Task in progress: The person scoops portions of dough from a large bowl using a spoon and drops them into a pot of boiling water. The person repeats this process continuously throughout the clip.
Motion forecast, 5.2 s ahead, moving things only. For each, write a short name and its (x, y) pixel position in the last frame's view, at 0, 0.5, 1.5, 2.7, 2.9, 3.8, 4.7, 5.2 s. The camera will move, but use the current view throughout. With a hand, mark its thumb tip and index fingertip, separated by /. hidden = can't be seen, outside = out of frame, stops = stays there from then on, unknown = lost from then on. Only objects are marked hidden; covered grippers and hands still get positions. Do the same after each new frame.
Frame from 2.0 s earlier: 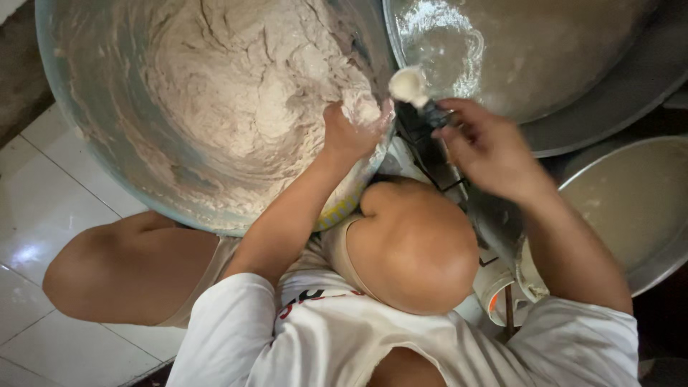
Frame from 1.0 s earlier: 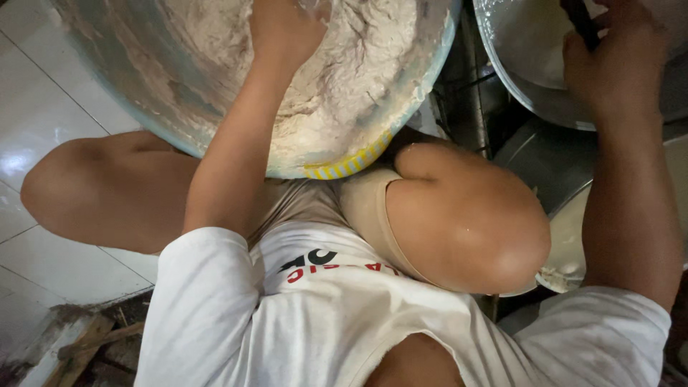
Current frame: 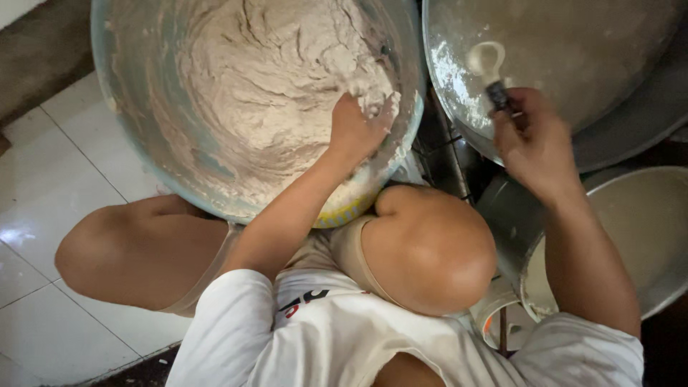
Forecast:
white scoop spoon with black handle: (493, 82) (420, 129) (411, 136) (441, 123) (424, 133) (426, 136) (437, 124) (456, 103)
left hand: (389, 104)/(376, 100) (404, 125)/(389, 114) (395, 135)/(380, 124) (413, 121)/(400, 113) (414, 125)/(403, 113) (416, 134)/(409, 122) (414, 121)/(406, 113) (370, 69)/(330, 66)
right hand: (499, 116)/(501, 103) (440, 158)/(437, 131) (427, 165)/(419, 140) (456, 158)/(455, 129) (442, 161)/(441, 127) (442, 164)/(441, 131) (454, 156)/(457, 124) (475, 134)/(468, 112)

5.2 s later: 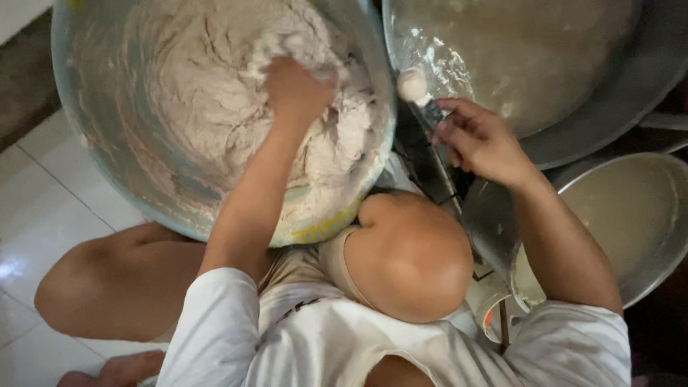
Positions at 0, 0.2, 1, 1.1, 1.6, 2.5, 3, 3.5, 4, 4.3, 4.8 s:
white scoop spoon with black handle: (425, 101) (458, 84) (465, 88) (468, 89) (472, 89) (401, 127) (448, 103) (394, 140) (474, 87) (485, 79) (401, 140)
mass of pale dough: (253, 95) (252, 80) (283, 81) (276, 87) (269, 85) (259, 95) (259, 95) (255, 110) (269, 99) (261, 100) (261, 100)
left hand: (338, 76)/(300, 76) (326, 75)/(295, 83) (228, 9)/(215, 1) (208, 12)/(199, 15) (312, 124)/(319, 109) (378, 124)/(369, 111) (384, 120)/(375, 114) (354, 147)/(336, 145) (329, 156)/(328, 153) (379, 119)/(374, 111) (395, 135)/(384, 125)
right hand: (446, 130)/(437, 108) (465, 111)/(468, 83) (476, 111)/(479, 87) (481, 111)/(485, 86) (483, 109)/(491, 84) (423, 155)/(414, 128) (462, 133)/(462, 106) (415, 162)/(404, 141) (490, 112)/(496, 87) (490, 116)/(496, 95) (422, 164)/(416, 137)

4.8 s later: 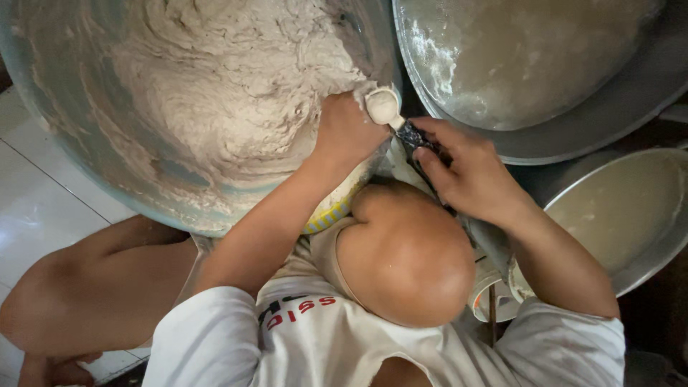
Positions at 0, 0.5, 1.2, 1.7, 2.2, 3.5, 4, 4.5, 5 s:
white scoop spoon with black handle: (398, 123) (481, 80) (452, 96) (423, 115) (461, 95) (527, 52) (516, 78) (450, 119) (496, 78)
mass of pale dough: (237, 75) (237, 75) (237, 75) (237, 75) (237, 75) hidden (243, 68) (259, 72) (250, 66)
left hand: (391, 114)/(380, 102) (372, 99)/(363, 89) (380, 98)/(348, 99) (387, 111)/(379, 104) (376, 105)/(343, 91) unknown
right hand: (421, 150)/(415, 119) (486, 102)/(493, 73) (462, 135)/(464, 98) (446, 147)/(445, 112) (470, 133)/(471, 95) (530, 82)/(541, 54) (520, 109)/(534, 83) (460, 158)/(478, 121) (500, 102)/(510, 77)

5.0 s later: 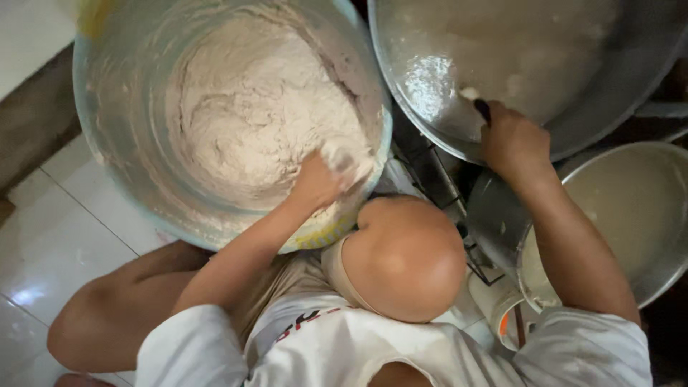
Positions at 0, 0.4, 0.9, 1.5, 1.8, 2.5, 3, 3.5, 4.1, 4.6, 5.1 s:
white scoop spoon with black handle: (477, 102) (409, 141) (423, 126) (401, 141) (406, 139) (422, 130) (429, 124) (418, 130) (455, 108) (399, 144) (445, 95)
left hand: (347, 172)/(352, 162) (382, 138)/(369, 123) (366, 135)/(349, 141) (389, 141)/(379, 138) (349, 103)/(330, 105) (386, 134)/(375, 124) (377, 132)/(357, 122) (392, 135)/(384, 132) (380, 131)/(356, 123) (394, 141)/(383, 135) (285, 99)/(260, 110)
right hand: (484, 123)/(490, 100) (435, 162)/(431, 140) (442, 156)/(437, 124) (423, 168)/(417, 138) (433, 160)/(421, 140) (447, 151)/(445, 131) (448, 151)/(442, 128) (443, 156)/(441, 128) (469, 132)/(467, 101) (422, 166)/(416, 138) (456, 124)/(454, 98)

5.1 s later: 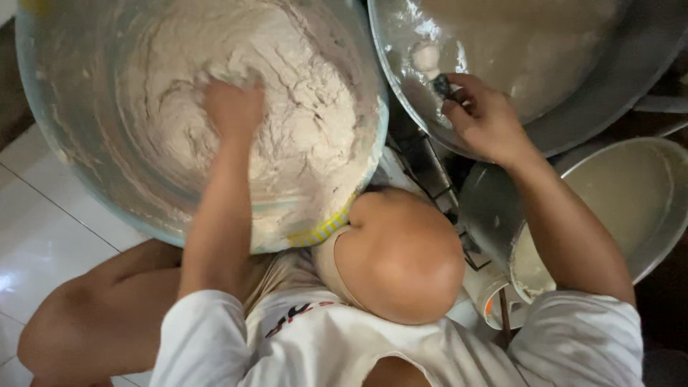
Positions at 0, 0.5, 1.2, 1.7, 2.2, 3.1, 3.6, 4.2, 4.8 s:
white scoop spoon with black handle: (436, 77) (461, 66) (430, 98) (401, 118) (435, 97) (417, 105) (500, 56) (505, 76) (465, 59)
mass of pale dough: (253, 97) (236, 98) (236, 98) (236, 98) (236, 98) (233, 108) (225, 101) (249, 96) (232, 105)
left hand: (264, 78)/(237, 89) (373, 118)/(362, 106) (351, 111)/(338, 113) (382, 119)/(371, 111) (365, 110)/(343, 105) (290, 72)/(266, 60) (349, 117)/(336, 110) (173, 153)/(167, 156) (352, 131)/(341, 119)
right hand: (448, 108)/(446, 80) (469, 104)/(471, 87) (445, 129)/(439, 101) (425, 142)/(420, 115) (454, 124)/(445, 100) (437, 131)/(427, 104) (504, 84)/(509, 56) (495, 107)/(503, 75) (470, 97)/(473, 71)

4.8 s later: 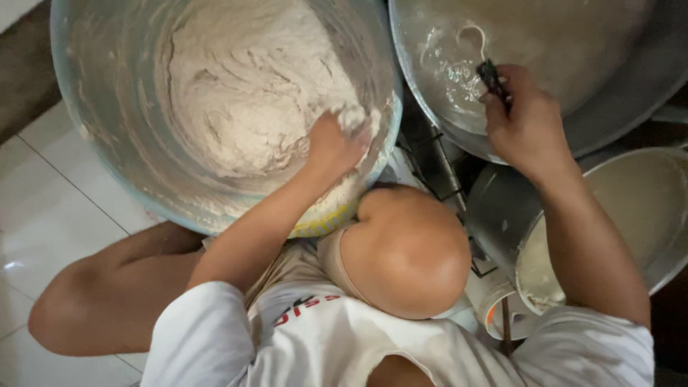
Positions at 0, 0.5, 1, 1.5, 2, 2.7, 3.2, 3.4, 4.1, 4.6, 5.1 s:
white scoop spoon with black handle: (484, 63) (399, 131) (471, 82) (404, 136) (477, 85) (423, 105) (463, 51) (477, 63) (449, 90) (408, 120) (458, 85)
left hand: (366, 130)/(356, 118) (392, 122)/(379, 113) (379, 118)/(358, 108) (391, 127)/(379, 117) (378, 121)/(366, 117) (331, 73)/(282, 62) (380, 128)/(371, 112) (391, 113)/(377, 105) (380, 107)/(359, 98) (397, 116)/(388, 110) (381, 117)/(362, 104)
right hand: (487, 101)/(492, 76) (423, 154)/(416, 127) (478, 115)/(479, 85) (430, 159)/(419, 132) (479, 119)/(483, 91) (445, 127)/(432, 109) (473, 79)/(481, 55) (487, 105)/(486, 81) (464, 116)/(465, 89) (431, 146)/(428, 118) (473, 111)/(474, 82)

